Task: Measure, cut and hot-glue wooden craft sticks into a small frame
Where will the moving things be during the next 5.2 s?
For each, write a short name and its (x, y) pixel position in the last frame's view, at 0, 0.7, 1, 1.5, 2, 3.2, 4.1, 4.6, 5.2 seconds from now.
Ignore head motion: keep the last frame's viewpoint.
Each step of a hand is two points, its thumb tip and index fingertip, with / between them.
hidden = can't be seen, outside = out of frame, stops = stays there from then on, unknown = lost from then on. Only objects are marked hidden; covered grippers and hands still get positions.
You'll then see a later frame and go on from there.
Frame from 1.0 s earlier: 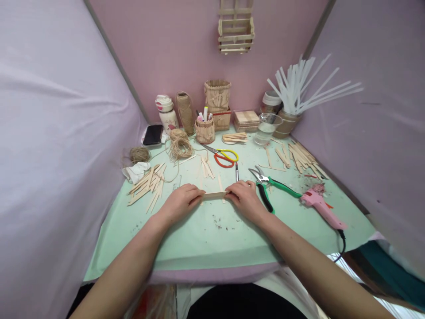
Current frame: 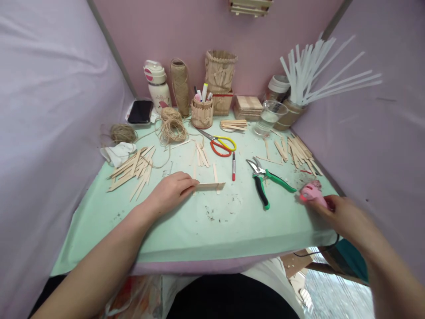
wooden craft stick panel: (209, 187) (209, 188) (207, 176) (192, 156) stops
pink hot glue gun: (315, 197) (267, 185) (263, 189) (245, 188) (242, 188) (246, 189) (221, 189) (218, 189) (218, 188)
left hand: (195, 185)/(199, 185) (194, 186)/(198, 187) (191, 179)/(194, 179) (179, 169)/(182, 168) stops
right hand: (309, 196)/(323, 208) (266, 188)/(255, 196) (259, 190)/(253, 206) (243, 192)/(247, 209) (240, 191)/(248, 209) (242, 192)/(251, 210) (219, 194)/(226, 209) (215, 193)/(225, 208) (214, 193)/(226, 208)

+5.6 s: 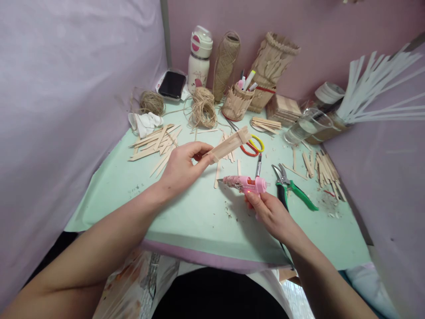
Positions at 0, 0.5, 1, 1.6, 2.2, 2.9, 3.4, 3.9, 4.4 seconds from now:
wooden craft stick panel: (229, 144) (229, 146) (235, 164) (244, 179) (239, 177) (239, 178) (235, 180) stops
pink hot glue gun: (250, 186) (257, 189) (363, 209) (336, 223) stops
left hand: (213, 156)/(215, 156) (213, 156)/(216, 157) (218, 163)/(221, 165) (225, 176)/(232, 175) (217, 177)/(228, 174) (219, 186)/(227, 162) (219, 186)/(225, 162) (219, 186)/(225, 165) (219, 186)/(226, 166)
right hand: (246, 191)/(249, 208) (253, 194)/(253, 211) (350, 214)/(339, 215) (304, 199)/(311, 184) (257, 189)/(253, 181) (255, 181)/(253, 182) (254, 180)/(251, 184) stops

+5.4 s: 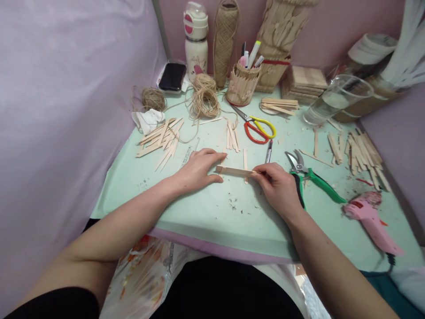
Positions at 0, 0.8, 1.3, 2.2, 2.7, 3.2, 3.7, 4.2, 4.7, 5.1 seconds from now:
left hand: (222, 178)/(228, 158) (225, 179)/(229, 158) (223, 169)/(229, 168) (216, 171)/(229, 165) (217, 170)/(229, 165) (220, 167)/(223, 167) (222, 172)/(226, 158) (222, 177)/(225, 149) (222, 174)/(225, 150) (222, 171)/(225, 153)
right hand: (254, 172)/(253, 176) (254, 172)/(252, 177) (252, 173)/(251, 171) (243, 180)/(245, 151) (243, 180)/(245, 152) (247, 179)/(247, 162) (257, 169)/(250, 170) (249, 170)/(249, 167) (248, 170)/(247, 166) (251, 169)/(245, 170)

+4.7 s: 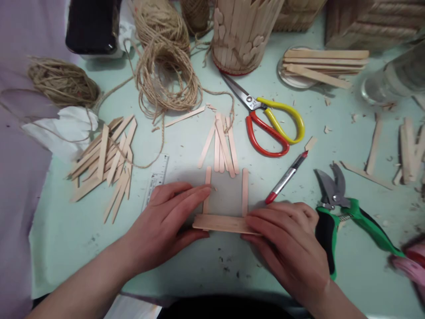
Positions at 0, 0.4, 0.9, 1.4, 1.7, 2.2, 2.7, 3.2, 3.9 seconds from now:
left hand: (208, 229)/(210, 189) (207, 225)/(211, 192) (208, 226)/(210, 193) (206, 223)/(210, 195) (205, 224)/(199, 220) (200, 216)/(196, 224) (196, 214)/(195, 225) (193, 213)/(194, 224) (202, 218)/(211, 201)

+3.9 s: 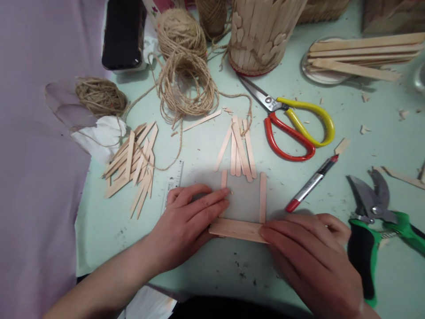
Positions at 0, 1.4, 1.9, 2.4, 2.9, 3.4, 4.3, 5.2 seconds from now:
left hand: (218, 220)/(227, 204) (215, 222)/(222, 223) (211, 220)/(220, 225) (211, 220)/(221, 224) (210, 219)/(220, 224) (210, 220)/(221, 224) (224, 233)/(221, 220) (219, 233)/(224, 218)
right hand: (274, 237)/(263, 232) (277, 231)/(270, 227) (276, 225)/(261, 209) (275, 224)/(261, 208) (278, 230)/(271, 228) (280, 227)/(271, 225) (263, 232)/(271, 216) (269, 232)/(270, 223)

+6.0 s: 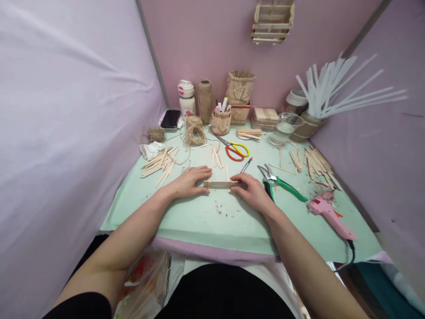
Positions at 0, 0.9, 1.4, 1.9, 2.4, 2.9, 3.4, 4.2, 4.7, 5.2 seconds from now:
left hand: (211, 193)/(214, 175) (213, 194)/(215, 171) (222, 184)/(221, 183) (222, 183)/(219, 187) (221, 182)/(219, 186) (221, 181)/(221, 177) (207, 185)/(209, 177) (211, 191)/(213, 177) (219, 186)/(219, 178) (216, 183)/(213, 187)

